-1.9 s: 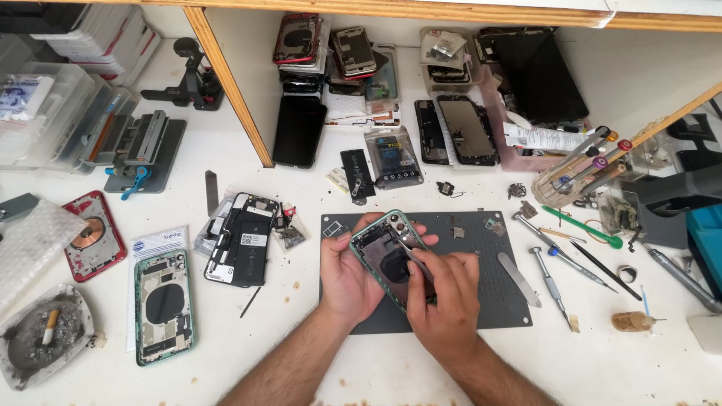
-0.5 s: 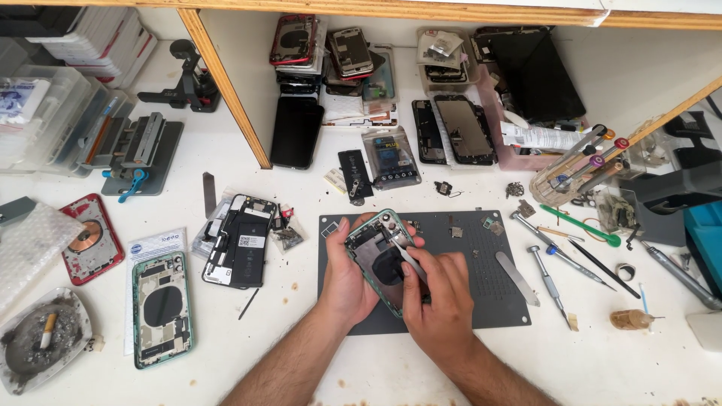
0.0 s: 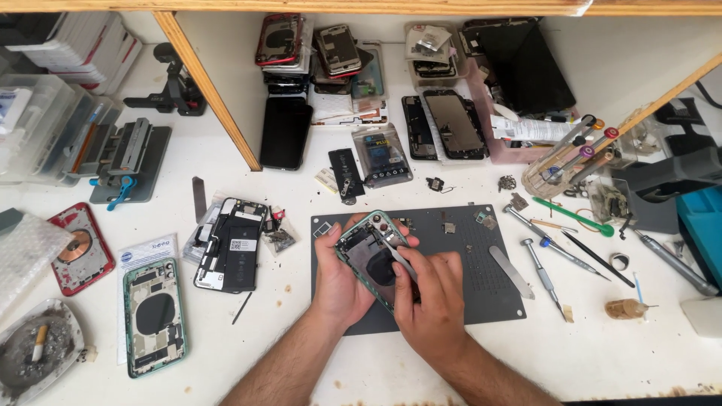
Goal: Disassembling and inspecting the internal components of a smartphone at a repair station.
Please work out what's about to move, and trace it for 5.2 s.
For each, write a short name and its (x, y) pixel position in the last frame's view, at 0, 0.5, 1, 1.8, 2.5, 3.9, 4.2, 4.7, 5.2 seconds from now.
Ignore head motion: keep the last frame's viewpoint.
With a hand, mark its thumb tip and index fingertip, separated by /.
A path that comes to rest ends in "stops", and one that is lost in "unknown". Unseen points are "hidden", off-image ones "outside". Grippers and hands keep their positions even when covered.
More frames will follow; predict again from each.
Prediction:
metal tweezers: (403, 263) (403, 263) (398, 259) (448, 215) (462, 221) (447, 219) (438, 217) (434, 230) (440, 259)
left hand: (338, 223)/(385, 229) (341, 224)/(384, 231) (333, 220)/(375, 226) (353, 218)/(380, 236) (357, 245)/(384, 234) (363, 244)/(394, 242) (364, 245)/(395, 243) (363, 252)/(396, 248) (365, 261)/(393, 254)
right hand: (398, 266)/(399, 252) (399, 266)/(400, 253) (398, 266)/(399, 255) (459, 240)/(453, 239) (460, 221)/(446, 222) (438, 223)/(427, 225) (430, 221)/(419, 223) (421, 238)/(410, 242) (423, 265)/(412, 256)

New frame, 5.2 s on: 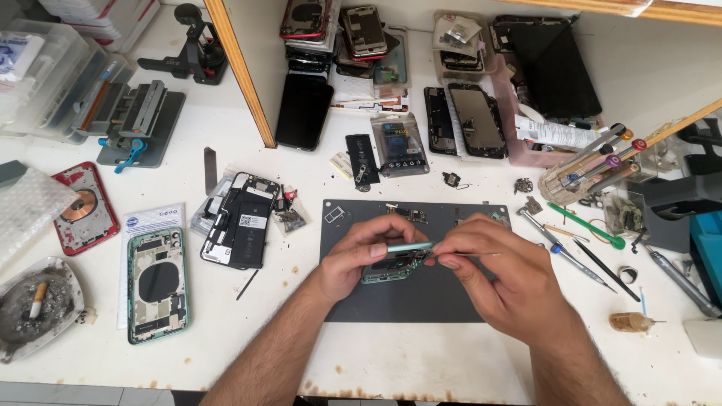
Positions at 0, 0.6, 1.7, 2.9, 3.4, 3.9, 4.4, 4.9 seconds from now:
metal tweezers: (465, 254) (469, 251) (468, 253) (432, 231) (444, 232) (459, 239) (462, 239) (453, 245)
left hand: (384, 249)/(411, 245) (385, 253)/(410, 250) (385, 251)/(411, 248) (364, 201)/(391, 201) (372, 206)/(395, 208) (371, 204)/(397, 208) stops
right hand: (448, 258)/(436, 248) (453, 257)/(460, 262) (451, 258)/(444, 251) (407, 234)/(409, 224) (411, 237)/(418, 231) (419, 237)/(418, 232) (421, 238)/(422, 231) (418, 239)/(412, 228)

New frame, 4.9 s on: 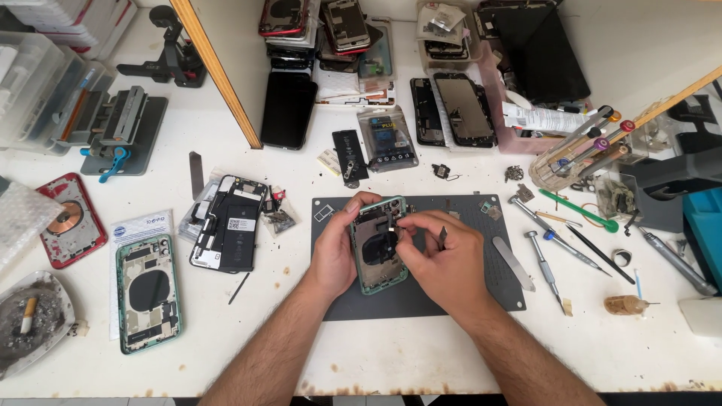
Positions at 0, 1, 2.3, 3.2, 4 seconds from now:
metal tweezers: (442, 238) (443, 238) (453, 229) (531, 211) (478, 233)
small black flex cable: (393, 228) (397, 226) (406, 227) (471, 203) (438, 228)
left hand: (360, 202)/(389, 201) (389, 233)/(378, 202) (374, 238)/(375, 199) (370, 237)/(390, 190) (364, 221)/(385, 207)
right hand: (408, 234)/(401, 223) (408, 238)/(405, 218) (417, 239)/(415, 226) (479, 216)/(483, 203) (452, 236)/(451, 227)

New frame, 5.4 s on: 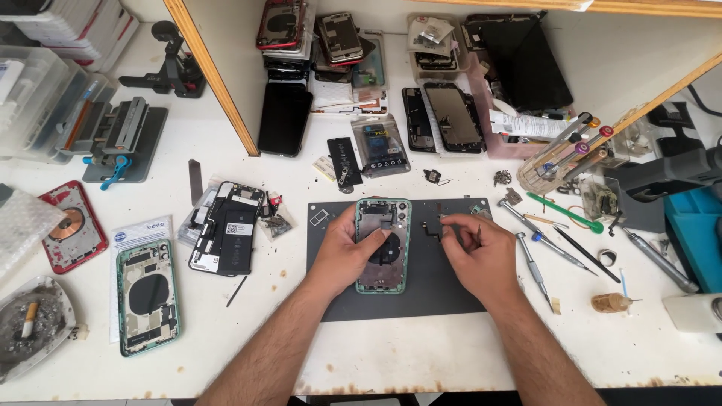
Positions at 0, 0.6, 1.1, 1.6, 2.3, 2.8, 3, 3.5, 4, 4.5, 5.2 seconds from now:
green phone housing with bare silver interior: (382, 246) (380, 249) (384, 252) (373, 255) (375, 249) (379, 253) (377, 253) (376, 257) (347, 276) (352, 280) (348, 268)
metal tweezers: (475, 238) (482, 236) (464, 250) (459, 235) (451, 239) (448, 238) (447, 237) (447, 237) (445, 238) (446, 234) (447, 226)
left hand: (388, 230)/(390, 210) (386, 228)/(387, 212) (389, 233)/(392, 218) (377, 236)/(375, 210) (375, 236)/(378, 215) (376, 246)/(374, 215) (375, 243)/(374, 212) (376, 242)/(372, 208) (352, 258)/(331, 218) (375, 272)/(326, 228) (384, 268)/(333, 241)
right hand: (451, 230)/(446, 223) (452, 225)/(447, 220) (426, 252)/(418, 241) (450, 234)/(448, 224) (450, 250)/(443, 230) (444, 249)/(442, 229) (443, 248)/(442, 228) (439, 246)/(442, 228) (440, 244)/(442, 229) (439, 243)/(444, 231) (442, 240)/(442, 236)

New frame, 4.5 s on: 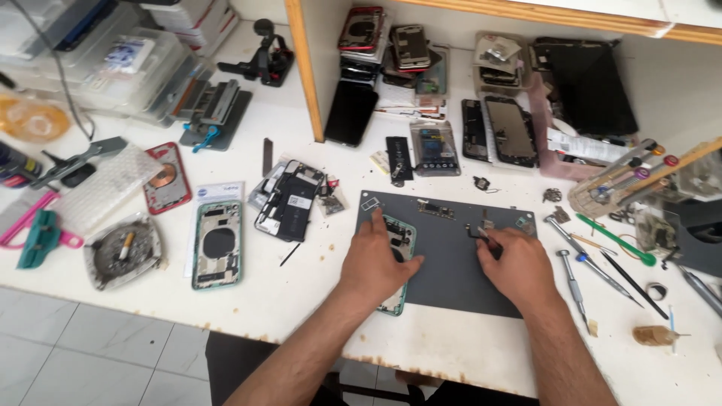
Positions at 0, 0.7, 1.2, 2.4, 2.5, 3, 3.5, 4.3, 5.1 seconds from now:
green phone housing with cream patches: (218, 245) (218, 245) (221, 238) (240, 257) (283, 268) (427, 252) (460, 234) stops
metal tweezers: (489, 238) (490, 231) (502, 241) (513, 235) (516, 227) (542, 227) (544, 232) (541, 234) (524, 237)
small black flex cable: (473, 232) (472, 231) (470, 237) (483, 227) (484, 224) (494, 222) (494, 220) (491, 217) (481, 215)
left hand: (417, 258)/(377, 212) (424, 259)/(380, 227) (261, 242)/(190, 223) (269, 276)/(213, 248) (318, 297)/(276, 250) (426, 246)/(420, 220) (461, 230)/(460, 208) (448, 223)/(458, 214) (454, 219)/(460, 205)
right hand: (480, 244)/(486, 235) (483, 243)/(483, 240) (484, 243)/(481, 240) (496, 240)/(494, 233) (496, 240)/(496, 234) (511, 230)/(512, 224) (508, 228)/(509, 223) (501, 224)/(504, 218) (493, 225)/(495, 217)

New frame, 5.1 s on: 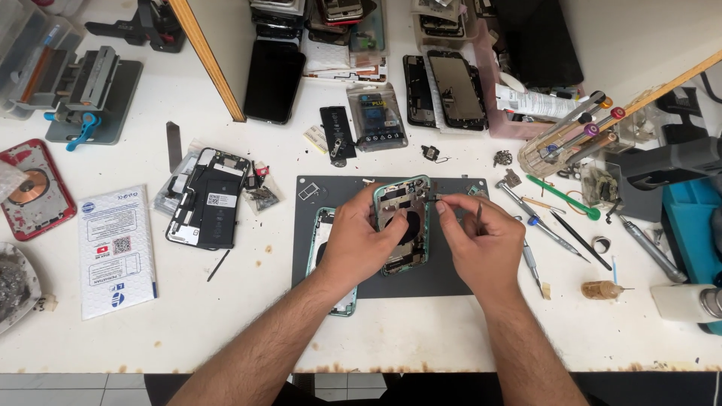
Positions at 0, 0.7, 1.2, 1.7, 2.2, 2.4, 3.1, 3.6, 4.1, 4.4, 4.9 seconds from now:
small black flex cable: (430, 197) (420, 203) (420, 202) (419, 202) (413, 204) stops
left hand: (400, 209)/(406, 190) (403, 207)/(406, 191) (405, 204)/(406, 194) (407, 197)/(405, 196) (397, 194)/(397, 198) (396, 195)/(396, 199) (396, 197)/(396, 199) (398, 197)/(396, 198) (403, 200)/(398, 195) (401, 199)/(397, 192) (398, 204)/(394, 194)
right hand: (444, 207)/(446, 199) (429, 211)/(430, 202) (430, 209)/(432, 199) (427, 209)/(425, 201) (421, 214)/(422, 203) (420, 217)/(421, 206) (420, 215)/(420, 204) (419, 215)/(420, 202) (427, 219)/(430, 208) (423, 219)/(430, 206) (420, 217)/(428, 205)

